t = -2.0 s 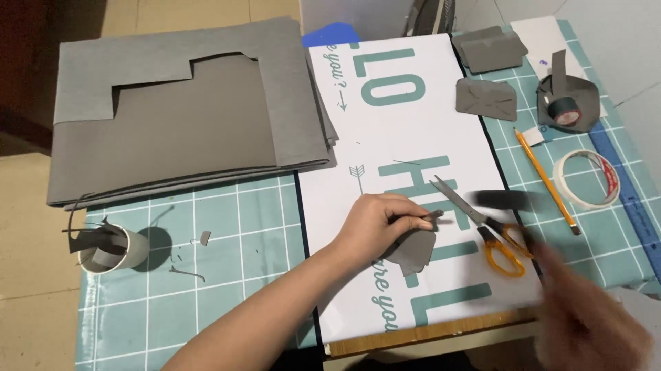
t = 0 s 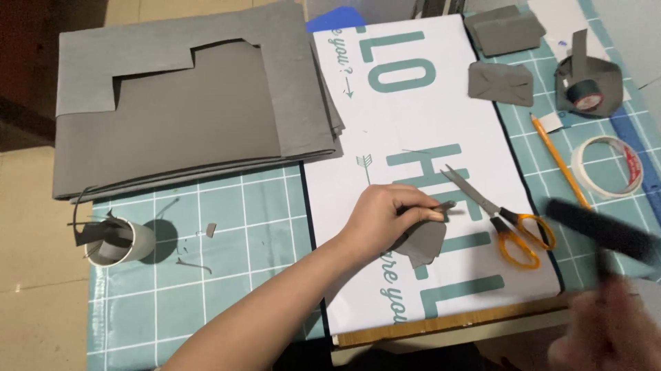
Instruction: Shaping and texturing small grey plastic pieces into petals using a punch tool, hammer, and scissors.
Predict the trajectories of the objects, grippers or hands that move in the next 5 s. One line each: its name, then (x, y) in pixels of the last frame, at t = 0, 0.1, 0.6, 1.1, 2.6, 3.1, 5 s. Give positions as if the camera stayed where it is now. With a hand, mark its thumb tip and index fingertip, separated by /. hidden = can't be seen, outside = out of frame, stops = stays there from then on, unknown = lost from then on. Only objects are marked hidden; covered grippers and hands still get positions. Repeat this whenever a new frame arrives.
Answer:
small black hammer: (605, 263) (498, 228) (503, 224) (570, 244) (554, 240) (524, 228) hidden
right hand: (571, 290)/(565, 298) (553, 297)/(538, 274) (553, 263)/(550, 267) (568, 321)/(551, 266) (570, 274)/(543, 251) (557, 294)/(560, 249) unknown

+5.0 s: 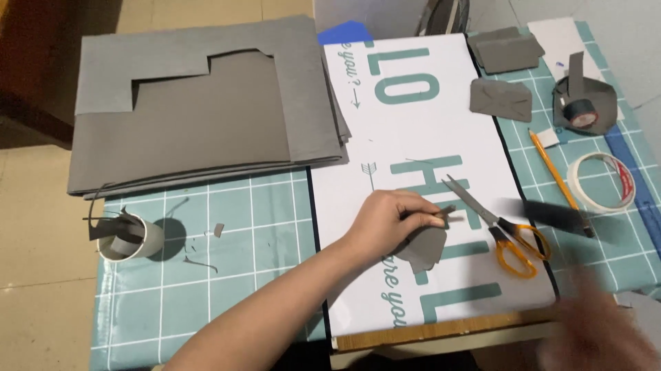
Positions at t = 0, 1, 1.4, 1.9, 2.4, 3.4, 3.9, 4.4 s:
metal pronged punch tool: (444, 212) (439, 212) (439, 213) (445, 214) (458, 223) (468, 200) (459, 198) (459, 199)
small grey rounded piece: (423, 246) (420, 245) (422, 247) (423, 247) (406, 228) stops
left hand: (442, 223)/(445, 215) (437, 219)/(442, 215) (439, 222)/(443, 218) (431, 224)/(438, 200) (428, 267)/(428, 241) (428, 251)/(430, 232) stops

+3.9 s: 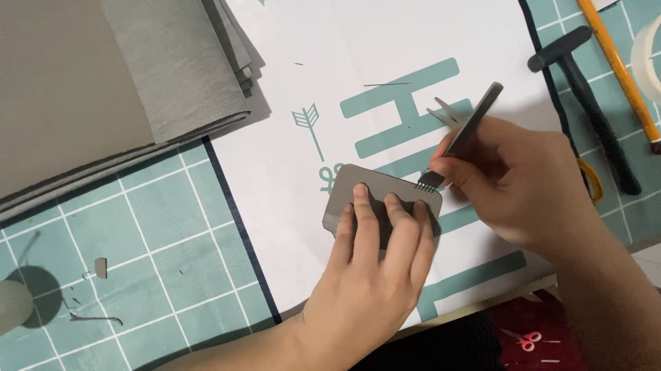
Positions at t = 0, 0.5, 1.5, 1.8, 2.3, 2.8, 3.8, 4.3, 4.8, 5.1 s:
metal pronged punch tool: (462, 136) (462, 137) (470, 167) (463, 181) (452, 186) (450, 177) (454, 177) (460, 182) stops
small grey rounded piece: (381, 206) (381, 205) (385, 205) (385, 208) (389, 228) (381, 218) (384, 213) (384, 205) stops
left hand: (415, 245)/(419, 207) (416, 243)/(420, 207) (421, 245)/(423, 207) (418, 245)/(422, 209) (349, 206)/(350, 195) (428, 281)/(413, 220) (400, 247)/(413, 215) (392, 244)/(408, 209) (401, 245)/(409, 206) (428, 246)/(405, 207)
right hand: (436, 160)/(440, 156) (436, 163)/(440, 155) (435, 179)/(449, 178) (432, 184)/(442, 187) (432, 194)/(434, 199) (431, 194)/(434, 193) (441, 187)/(435, 189) (436, 187)/(437, 183) stops

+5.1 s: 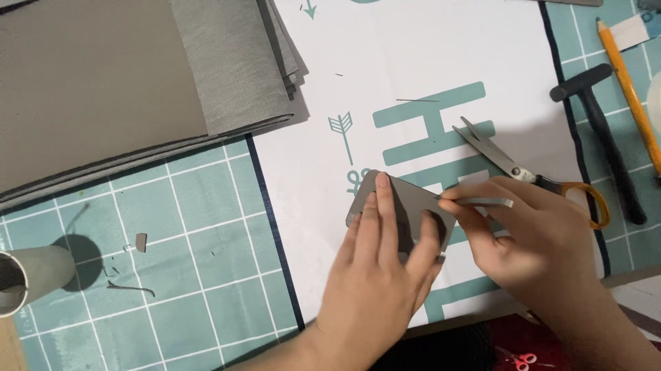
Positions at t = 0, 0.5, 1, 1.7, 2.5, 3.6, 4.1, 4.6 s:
small black hammer: (604, 139) (604, 139) (604, 139) (604, 139) (620, 244) outside (543, 235) (639, 272)
metal pronged punch tool: (475, 201) (469, 197) (472, 200) (477, 218) (474, 216) (477, 228) (468, 216) (472, 229)
small grey rounded piece: (404, 212) (449, 254) (442, 248) (441, 254) (434, 256) (437, 265) (436, 257) (431, 267)
left hand: (441, 254)/(423, 216) (447, 215)/(471, 190) (478, 220)/(482, 188) (480, 225)/(477, 215) (470, 222)/(478, 207) (471, 231)/(485, 222) (467, 222)/(478, 209) (464, 230)/(479, 222)
right hand: (452, 200)/(451, 196) (463, 202)/(458, 204) (455, 202)/(466, 217) (608, 178)/(643, 167) outside outside (602, 329)/(570, 266) outside

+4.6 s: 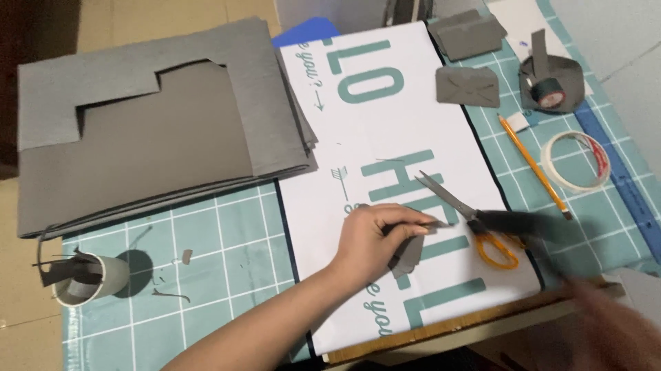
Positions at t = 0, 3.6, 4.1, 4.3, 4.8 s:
small black hammer: (547, 258) (512, 250) (494, 245) (563, 240) (462, 191)
right hand: (571, 340)/(576, 288) (533, 294)/(515, 263) (551, 306)/(524, 270) (555, 279)/(566, 251) (412, 258)/(432, 245)

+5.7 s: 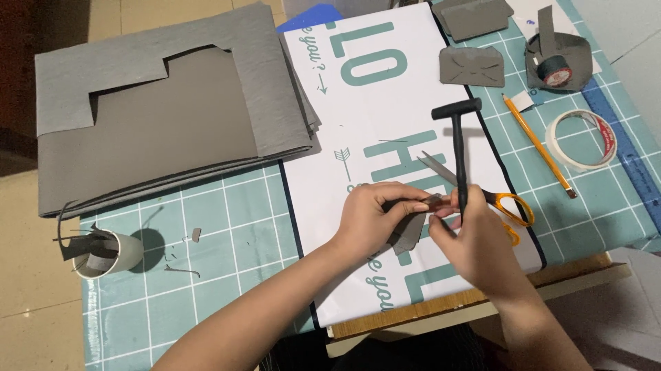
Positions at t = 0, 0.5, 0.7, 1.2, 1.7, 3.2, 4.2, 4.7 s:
small black hammer: (460, 155) (454, 153) (471, 144) (480, 144) (470, 142) (415, 90) (466, 176) (468, 173)
metal pronged punch tool: (432, 200) (432, 200) (432, 200) (426, 196) (437, 200) (399, 151) (397, 156) (397, 158)
small grey rounded piece: (407, 230) (408, 230) (408, 230) (407, 229) (402, 224) (382, 195) stops
left hand: (425, 203)/(429, 196) (426, 204)/(429, 197) (425, 204)/(429, 197) (428, 205)/(432, 184) (388, 197)/(363, 186) (398, 171)/(396, 154) (396, 164)/(398, 168) (396, 164)/(400, 168)
right hand: (432, 222)/(452, 210) (433, 216)/(447, 201) (431, 214)/(451, 201) (431, 204)/(469, 212) (428, 198)/(464, 215) (391, 157)/(427, 160) (498, 222)/(493, 190) (500, 226)/(497, 191)

